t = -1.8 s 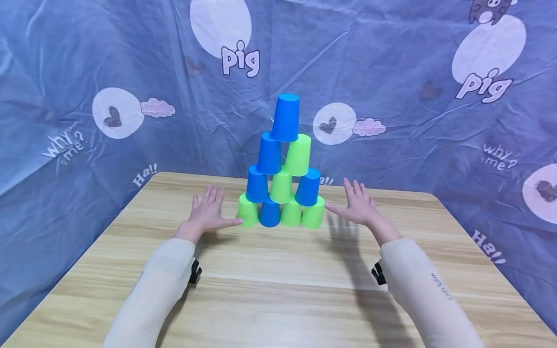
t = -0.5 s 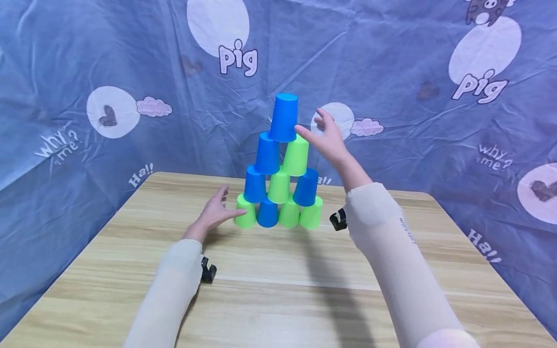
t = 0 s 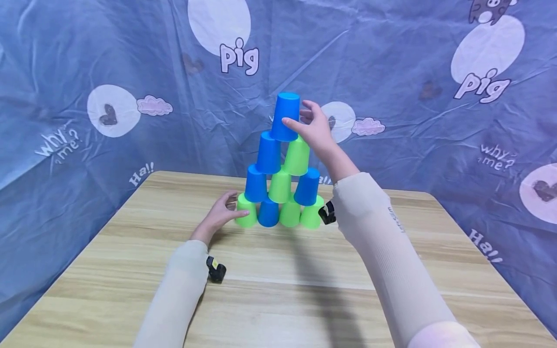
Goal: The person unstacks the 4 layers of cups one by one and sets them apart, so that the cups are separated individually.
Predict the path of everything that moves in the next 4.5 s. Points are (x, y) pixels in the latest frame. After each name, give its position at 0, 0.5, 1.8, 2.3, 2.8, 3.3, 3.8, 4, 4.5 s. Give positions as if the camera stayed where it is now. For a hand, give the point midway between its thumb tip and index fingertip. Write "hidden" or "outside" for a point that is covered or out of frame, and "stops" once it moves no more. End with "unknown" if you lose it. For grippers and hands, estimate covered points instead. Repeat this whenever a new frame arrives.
blue plastic cup: (285, 117) (285, 117) (290, 109) (316, 102) (359, 130) (368, 170) (366, 196) (364, 202) (372, 206)
right hand: (300, 106) (296, 109) (300, 101) (328, 95) (372, 124) (381, 166) (379, 194) (377, 200) (384, 203)

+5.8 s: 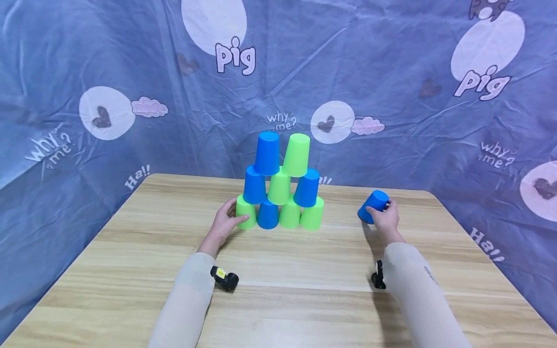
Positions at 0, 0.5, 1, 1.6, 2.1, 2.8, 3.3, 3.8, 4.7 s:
right hand: (388, 203) (389, 199) (390, 194) (395, 179) (376, 162) (328, 151) (312, 150) (305, 147) (308, 147)

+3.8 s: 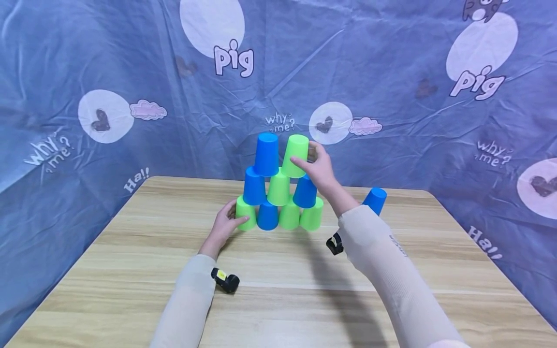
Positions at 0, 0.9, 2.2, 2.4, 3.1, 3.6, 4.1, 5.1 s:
green plastic cup: (296, 156) (299, 154) (354, 199) (361, 205) (391, 219) (402, 214) (402, 210) (400, 208)
right hand: (304, 148) (306, 147) (364, 196) (371, 203) (403, 215) (415, 209) stops

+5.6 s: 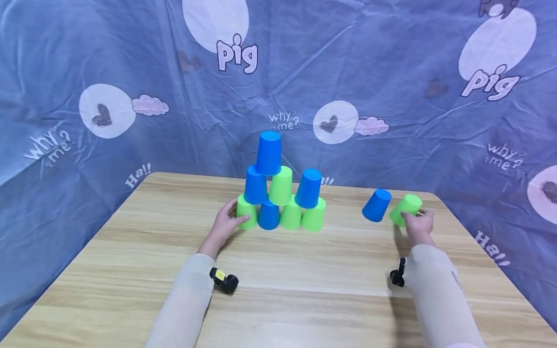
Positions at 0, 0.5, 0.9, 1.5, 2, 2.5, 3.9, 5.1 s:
right hand: (422, 213) (427, 200) (435, 189) (414, 168) (378, 159) (340, 156) (282, 150) (278, 149)

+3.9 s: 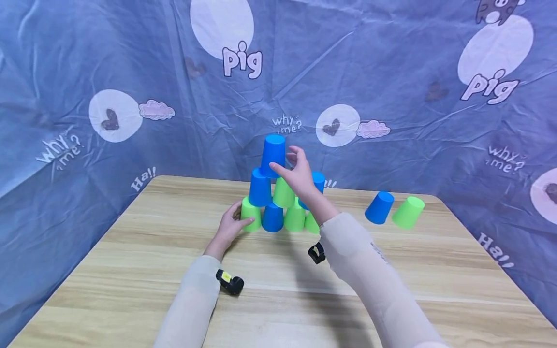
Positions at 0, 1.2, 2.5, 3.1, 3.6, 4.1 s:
blue plastic cup: (273, 156) (274, 156) (317, 178) (348, 205) (357, 213) (356, 207)
right hand: (286, 153) (282, 152) (327, 179) (357, 206) (367, 214) (367, 205)

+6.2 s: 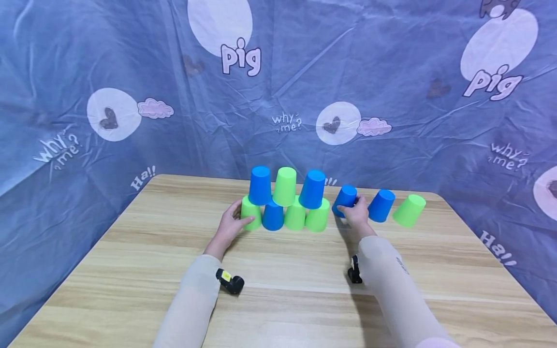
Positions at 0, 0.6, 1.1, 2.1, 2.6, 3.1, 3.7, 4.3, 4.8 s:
blue plastic cup: (312, 189) (312, 189) (312, 189) (312, 189) (312, 189) (311, 190) (311, 190) (316, 186) (331, 187)
right hand: (356, 202) (356, 200) (359, 189) (353, 174) (331, 185) (322, 186) (321, 187) (326, 184) (342, 186)

